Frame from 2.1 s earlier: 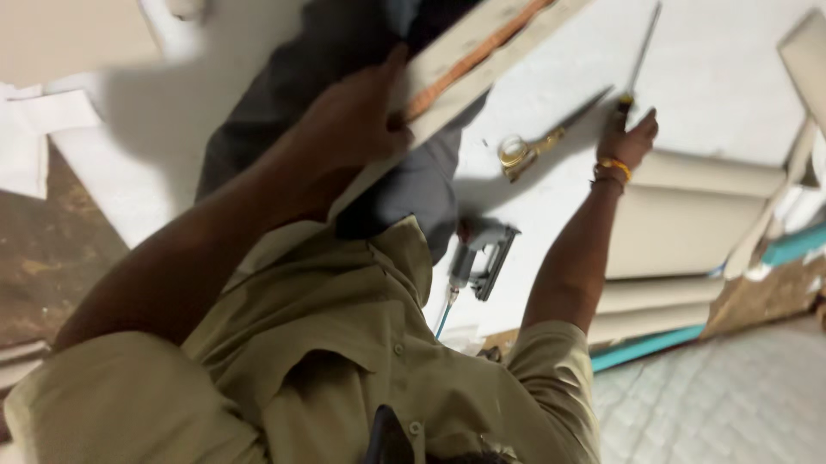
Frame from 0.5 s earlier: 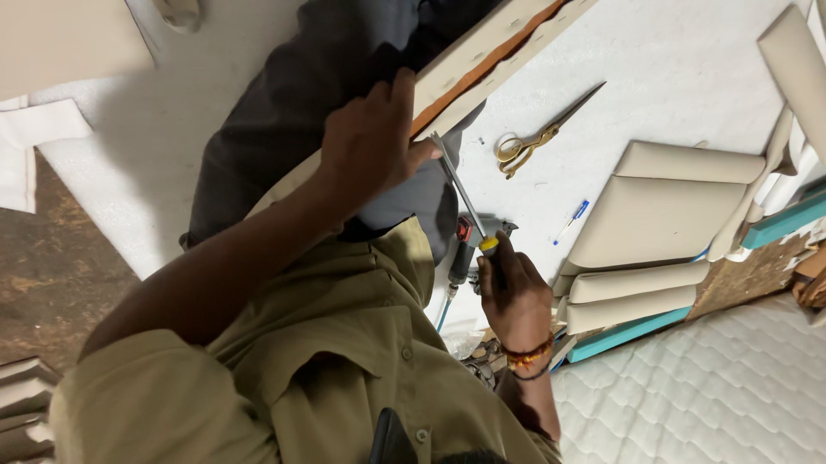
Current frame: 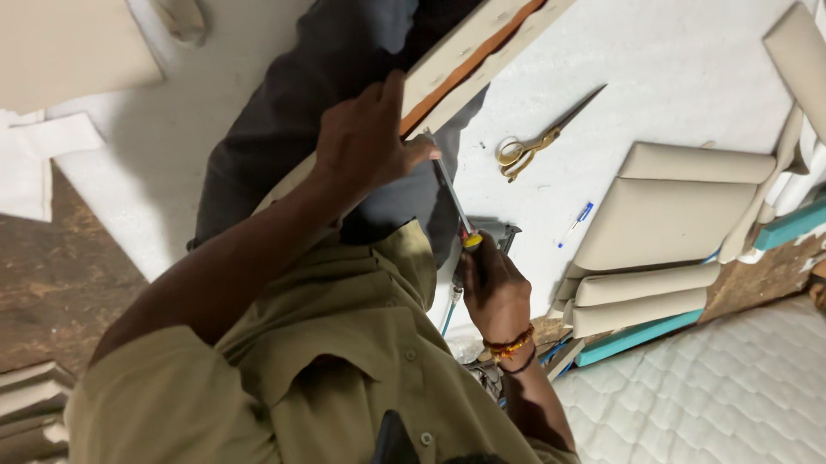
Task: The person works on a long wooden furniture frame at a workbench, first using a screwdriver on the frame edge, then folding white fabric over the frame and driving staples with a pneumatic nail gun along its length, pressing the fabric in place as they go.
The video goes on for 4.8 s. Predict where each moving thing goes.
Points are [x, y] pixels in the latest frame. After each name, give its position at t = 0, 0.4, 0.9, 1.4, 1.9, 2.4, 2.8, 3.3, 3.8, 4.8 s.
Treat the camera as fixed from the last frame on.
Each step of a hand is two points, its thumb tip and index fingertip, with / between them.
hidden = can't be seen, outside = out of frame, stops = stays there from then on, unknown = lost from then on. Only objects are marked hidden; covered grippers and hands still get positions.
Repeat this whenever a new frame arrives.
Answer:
long wooden frame wrapped in cream fabric: [413, 119] [412, 122] [409, 122] [411, 127] [411, 127] [402, 123] [401, 127] [398, 122] stops
yellow and black screwdriver: [466, 227] [465, 230] [456, 230] [460, 234] [466, 238] [448, 231] [443, 226] [457, 217] [465, 223] [478, 211]
left hand: [435, 154]/[396, 80] [440, 163]/[393, 84] [437, 162]/[388, 81] [440, 170]/[392, 84] [441, 172]/[393, 84] [431, 165]/[385, 84] [428, 166]/[385, 77] [403, 133]/[383, 70] stops
right hand: [467, 255]/[482, 229] [468, 256]/[480, 231] [456, 257]/[468, 231] [460, 258]/[471, 233] [469, 263]/[482, 241] [444, 253]/[459, 229] [441, 251]/[436, 242] [455, 239]/[469, 220] [469, 246]/[484, 226] [482, 229]/[494, 213]

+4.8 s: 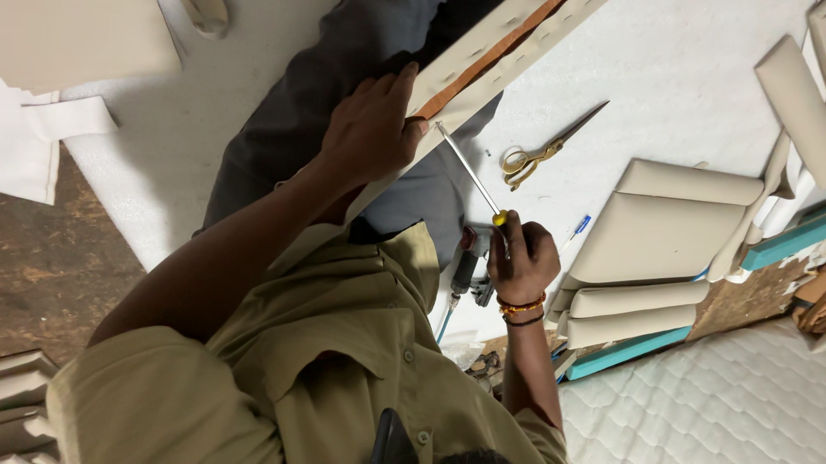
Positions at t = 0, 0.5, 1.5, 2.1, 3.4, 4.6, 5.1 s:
yellow and black screwdriver: [493, 209] [484, 213] [454, 214] [457, 211] [455, 227] [508, 213] [538, 217]
left hand: [421, 125]/[407, 61] [420, 127]/[409, 63] [421, 125]/[412, 57] [424, 132]/[436, 85] [459, 129]/[454, 131] [451, 8]/[444, 5] [427, 139]/[402, 122]
right hand: [496, 226]/[510, 211] [489, 240]/[499, 213] [464, 241]/[456, 220] [461, 237]/[457, 218] [471, 252]/[442, 242] [502, 236]/[492, 224] [526, 223]/[533, 225]

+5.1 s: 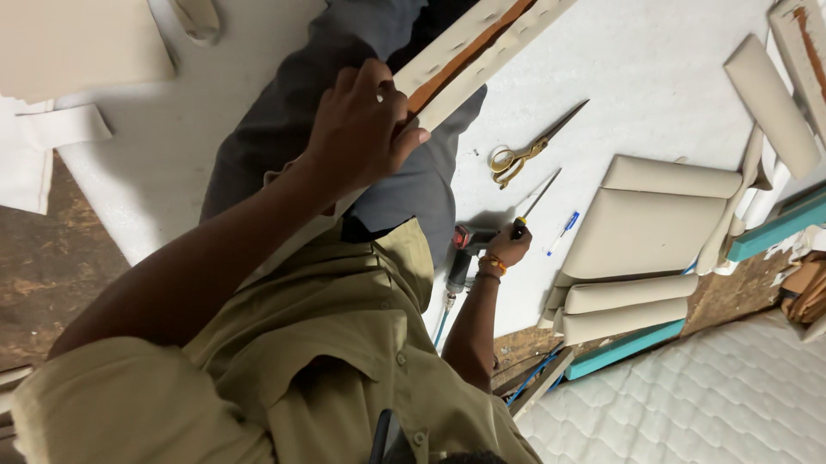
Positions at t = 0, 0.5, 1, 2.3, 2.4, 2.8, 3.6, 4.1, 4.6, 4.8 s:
long wooden frame wrapped in cream fabric: [409, 110] [404, 124] [406, 130] [422, 127] [424, 125] [416, 125] [407, 124] stops
yellow and black screwdriver: [527, 214] [543, 200] [558, 201] [455, 239] [457, 241] [437, 231] [423, 222] [425, 219] [427, 214] [431, 209]
left hand: [416, 135]/[392, 119] [385, 128]/[386, 87] [396, 124]/[384, 90] [437, 165]/[396, 128] [441, 164]/[400, 129] [428, 154]/[392, 125] [417, 148]/[381, 123] [406, 134]/[379, 117] [391, 127]/[379, 119] [391, 127]/[379, 118]
right hand: [515, 221]/[523, 222] [535, 210]/[538, 209] [539, 211]/[544, 213] [462, 269]/[470, 235] [464, 270]/[472, 236] [442, 257]/[451, 231] [426, 247]/[432, 220] [427, 246]/[434, 225] [431, 239]/[436, 216] [436, 234]/[443, 216]

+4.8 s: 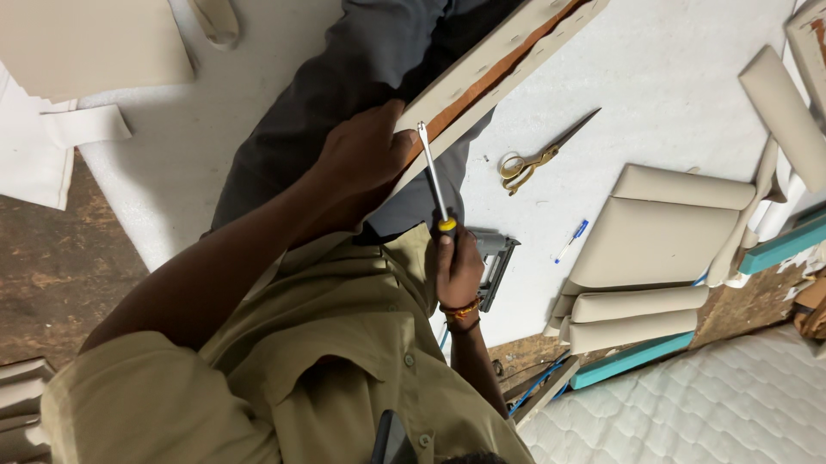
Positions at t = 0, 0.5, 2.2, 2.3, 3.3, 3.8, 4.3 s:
long wooden frame wrapped in cream fabric: [422, 133] [421, 134] [401, 132] [401, 132] [432, 156] [404, 149] [391, 151]
yellow and black screwdriver: [444, 214] [445, 213] [542, 222] [551, 219] [560, 205] stops
left hand: [408, 133]/[396, 124] [408, 135]/[397, 123] [389, 19]/[388, 15] [390, 35]/[388, 30] [414, 195]/[418, 136] [409, 158]/[415, 102] [369, 160]/[408, 138]
right hand: [449, 239]/[456, 221] [451, 233]/[445, 229] [540, 242]/[524, 237] [544, 238]/[532, 235] [507, 144]/[520, 124] [472, 106]/[485, 83] [448, 164]/[461, 135]

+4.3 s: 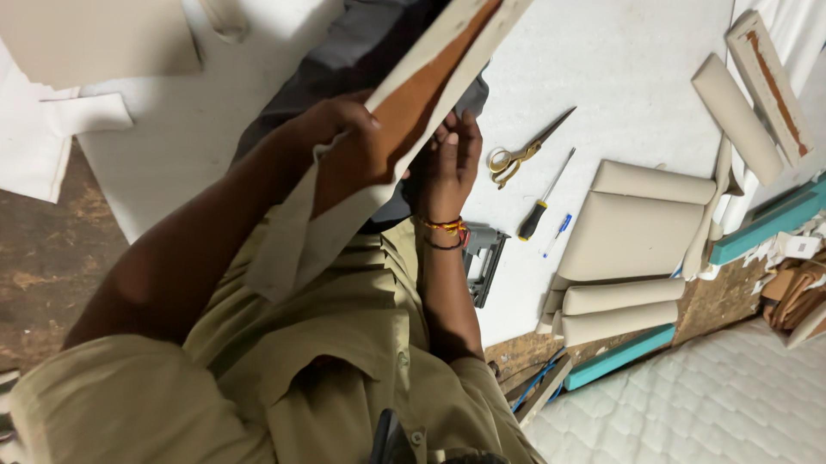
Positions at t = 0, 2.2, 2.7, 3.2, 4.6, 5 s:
long wooden frame wrapped in cream fabric: [398, 122] hidden [435, 117] [445, 113] [458, 89] [459, 97]
right hand: [452, 136]/[462, 111] [534, 174]/[516, 166] [520, 68]/[520, 47] outside/[560, 18] outside/[537, 7] outside/[562, 11]

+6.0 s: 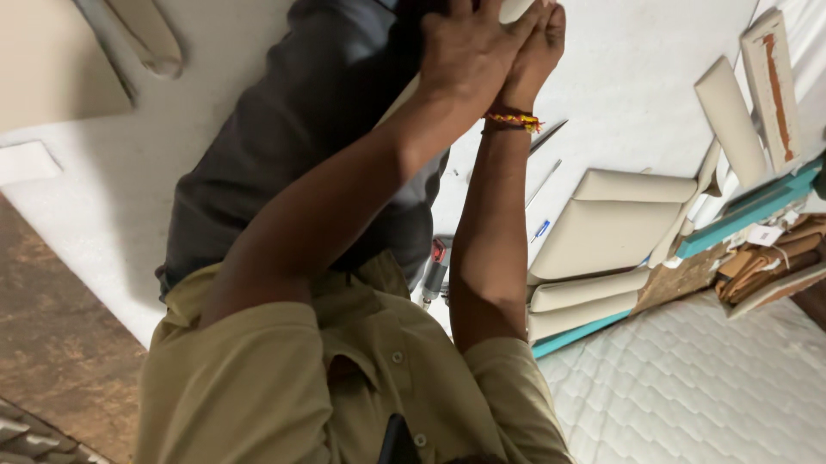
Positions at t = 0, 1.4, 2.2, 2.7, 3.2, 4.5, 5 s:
long wooden frame wrapped in cream fabric: [410, 101] [480, 65] [488, 45] [418, 102] [351, 156] [383, 168] [378, 166]
gray and red pneumatic nail gun: [438, 268] [551, 176] [583, 94] [517, 119] [526, 155] [526, 155] [528, 140]
left hand: [487, 67]/outside [459, 65]/[513, 12] [452, 78]/[509, 11] unknown
right hand: outside/[533, 8] [533, 200]/[565, 183] [556, 99]/[572, 90] [488, 99]/[508, 82] [564, 44]/[542, 26] [528, 64]/[517, 62] [503, 119]/[504, 77]

